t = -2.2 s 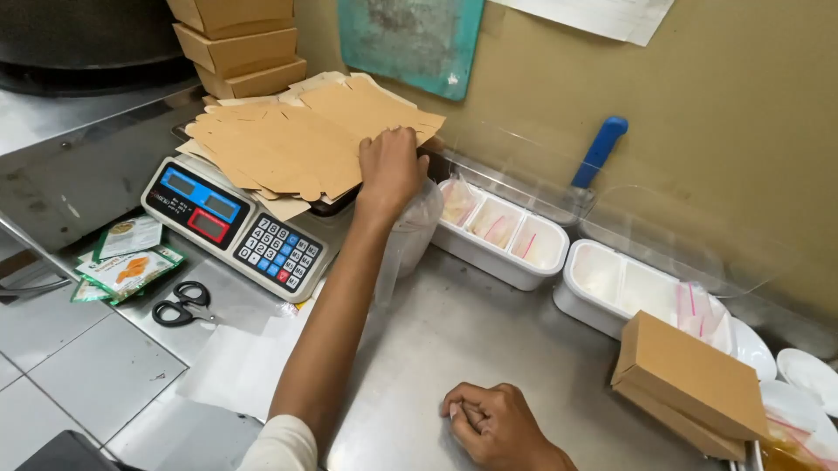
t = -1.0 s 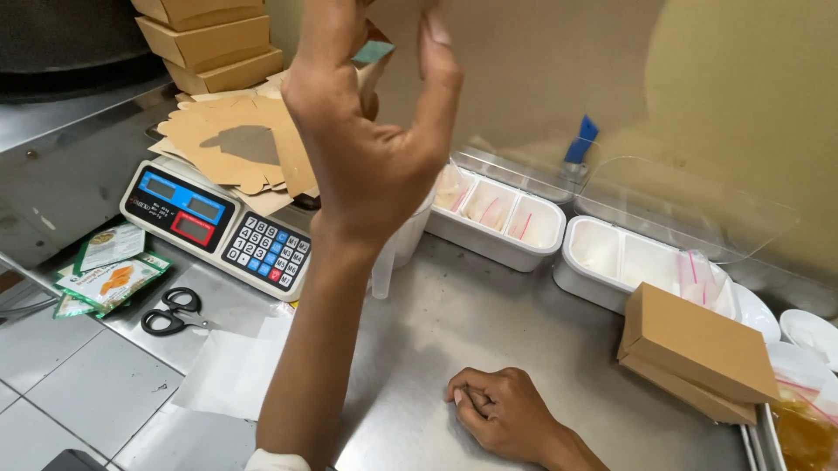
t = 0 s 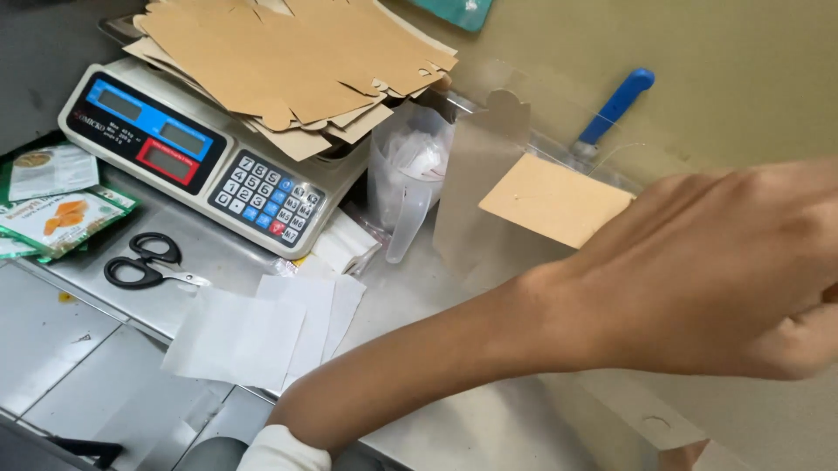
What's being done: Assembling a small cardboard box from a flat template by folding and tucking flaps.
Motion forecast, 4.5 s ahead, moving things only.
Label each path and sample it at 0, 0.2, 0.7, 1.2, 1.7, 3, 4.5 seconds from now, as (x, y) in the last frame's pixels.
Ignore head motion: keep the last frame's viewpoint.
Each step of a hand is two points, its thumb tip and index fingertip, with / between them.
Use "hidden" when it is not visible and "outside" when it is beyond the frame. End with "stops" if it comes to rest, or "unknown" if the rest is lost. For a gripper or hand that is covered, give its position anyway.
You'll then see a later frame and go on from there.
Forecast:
flat brown cardboard box template: (576, 255) (620, 330) (515, 328) (495, 346) (490, 345) (484, 346) (485, 335)
left hand: (799, 293)/(783, 272) (707, 274)/(780, 233) (563, 276)/(587, 262) (534, 341)/(551, 296) (527, 362)/(528, 329) (530, 359)/(529, 333) (552, 373)/(539, 330)
right hand: (550, 351)/(538, 360) (556, 340)/(547, 351) (574, 341)/(572, 357) (571, 370)/(579, 393) (565, 391)/(577, 411) (595, 360)/(599, 353) (554, 386)/(546, 365)

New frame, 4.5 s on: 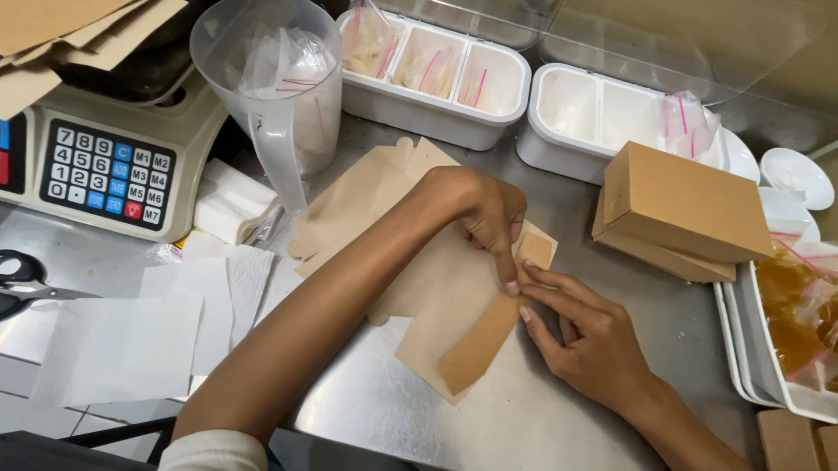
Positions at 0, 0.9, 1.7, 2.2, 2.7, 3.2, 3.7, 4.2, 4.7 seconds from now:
left hand: (515, 299)/(498, 248) (482, 287)/(499, 250) (489, 302)/(504, 241) (487, 309)/(495, 249) (486, 317)/(485, 260) (489, 319)/(487, 252) (480, 316)/(475, 224) (493, 323)/(490, 205) (506, 340)/(490, 185)
right hand: (525, 310)/(511, 289) (540, 271)/(561, 289) (545, 285)/(568, 301) (545, 287)/(572, 314) (536, 293)/(560, 316) (505, 341)/(529, 347) (488, 359)/(524, 350) (490, 356)/(532, 349) (541, 259)/(544, 267)

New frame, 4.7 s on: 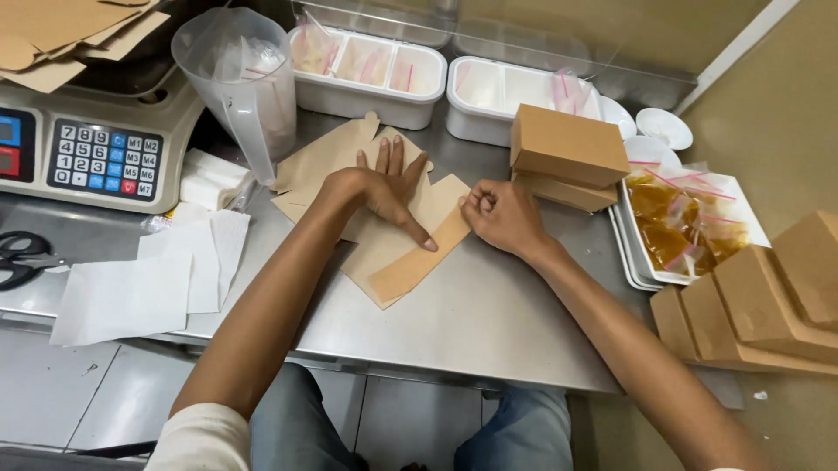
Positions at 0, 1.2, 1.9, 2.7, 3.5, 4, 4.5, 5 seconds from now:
right hand: (471, 206)/(474, 212) (465, 237)/(470, 234) (412, 286)/(414, 282) (472, 222)/(476, 221) (461, 249)/(465, 244) (431, 273)/(434, 269) (420, 285)/(420, 283) (428, 280)/(431, 281)

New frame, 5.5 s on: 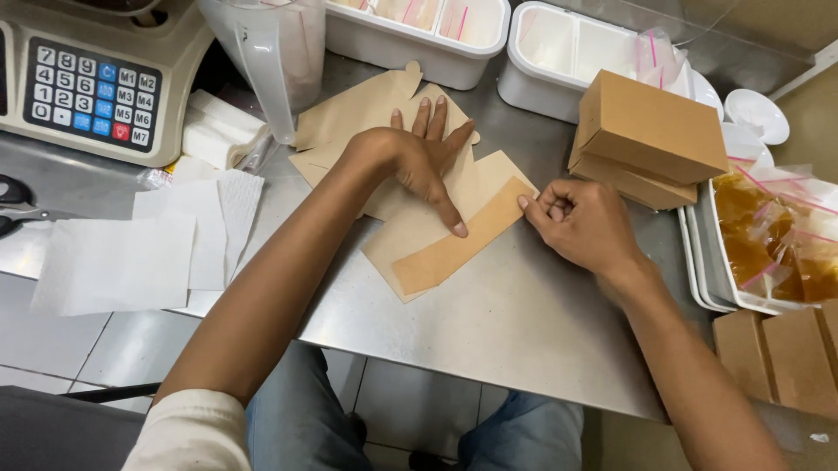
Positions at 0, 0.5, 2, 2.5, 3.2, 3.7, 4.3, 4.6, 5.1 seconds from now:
right hand: (526, 202)/(548, 221) (510, 215)/(543, 240) (449, 282)/(491, 292) (525, 208)/(555, 238) (495, 235)/(526, 255) (447, 281)/(484, 296) (494, 222)/(523, 241) (521, 206)/(544, 226) (478, 250)/(503, 266)

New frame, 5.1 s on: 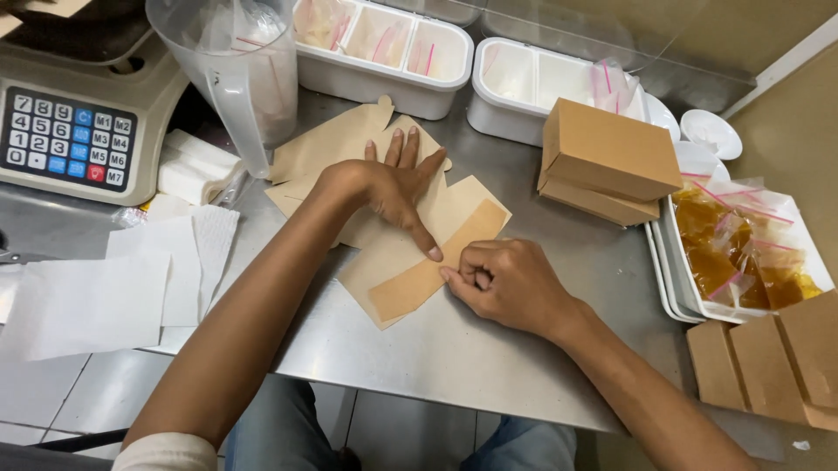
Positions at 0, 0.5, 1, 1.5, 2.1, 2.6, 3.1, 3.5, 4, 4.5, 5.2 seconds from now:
flat brown cardboard box template: (382, 222) (383, 223) (383, 223) (384, 223) (386, 222) (385, 222) (387, 222) (391, 220) (402, 216) (514, 186) (416, 257)
left hand: (445, 269)/(442, 148) (445, 270)/(442, 149) (447, 271)/(442, 151) (448, 271)/(443, 149) (446, 273)/(444, 148) (447, 274)/(443, 150) (442, 262)/(443, 147) (442, 218)/(436, 134) (468, 165)/(459, 104) (515, 111)/(515, 95) (397, 78)/(393, 130)
right hand: (455, 273)/(480, 287) (420, 304)/(455, 315) (443, 270)/(473, 289) (491, 241)/(513, 265) (436, 287)/(478, 292) (420, 308)/(463, 309) (440, 295)/(428, 264) (453, 287)/(435, 257) (460, 274)/(461, 275) (562, 194)/(586, 187) (511, 210)/(509, 208)

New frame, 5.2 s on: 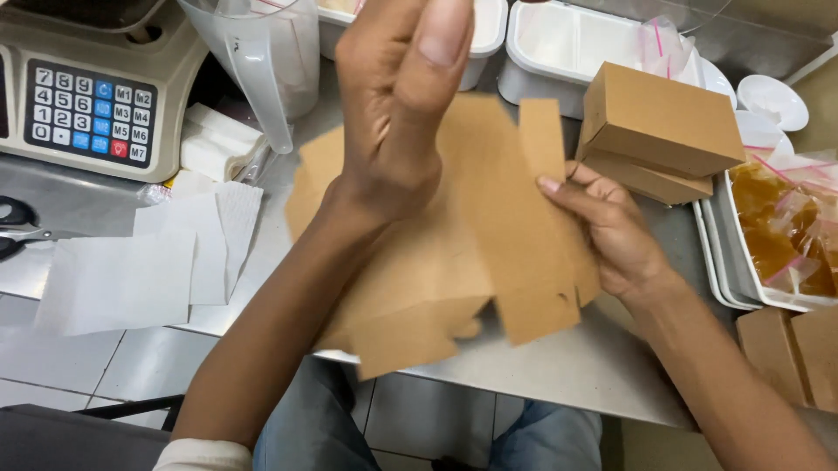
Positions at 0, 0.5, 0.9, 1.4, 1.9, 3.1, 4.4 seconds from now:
flat brown cardboard box template: (443, 235) (439, 267) (421, 233) (415, 205) (413, 196) stops
left hand: (443, 17)/(432, 88) (498, 255)/(488, 203) (523, 237)/(512, 192) (502, 246)/(516, 176) (492, 245)/(493, 132) (494, 246)/(493, 142) (500, 228)/(492, 140)
right hand: (545, 185)/(543, 183) (545, 214)/(574, 231) (527, 223)/(554, 246) (519, 232)/(518, 242) (538, 213)/(573, 234) (479, 286)/(511, 284) (521, 232)/(555, 249)

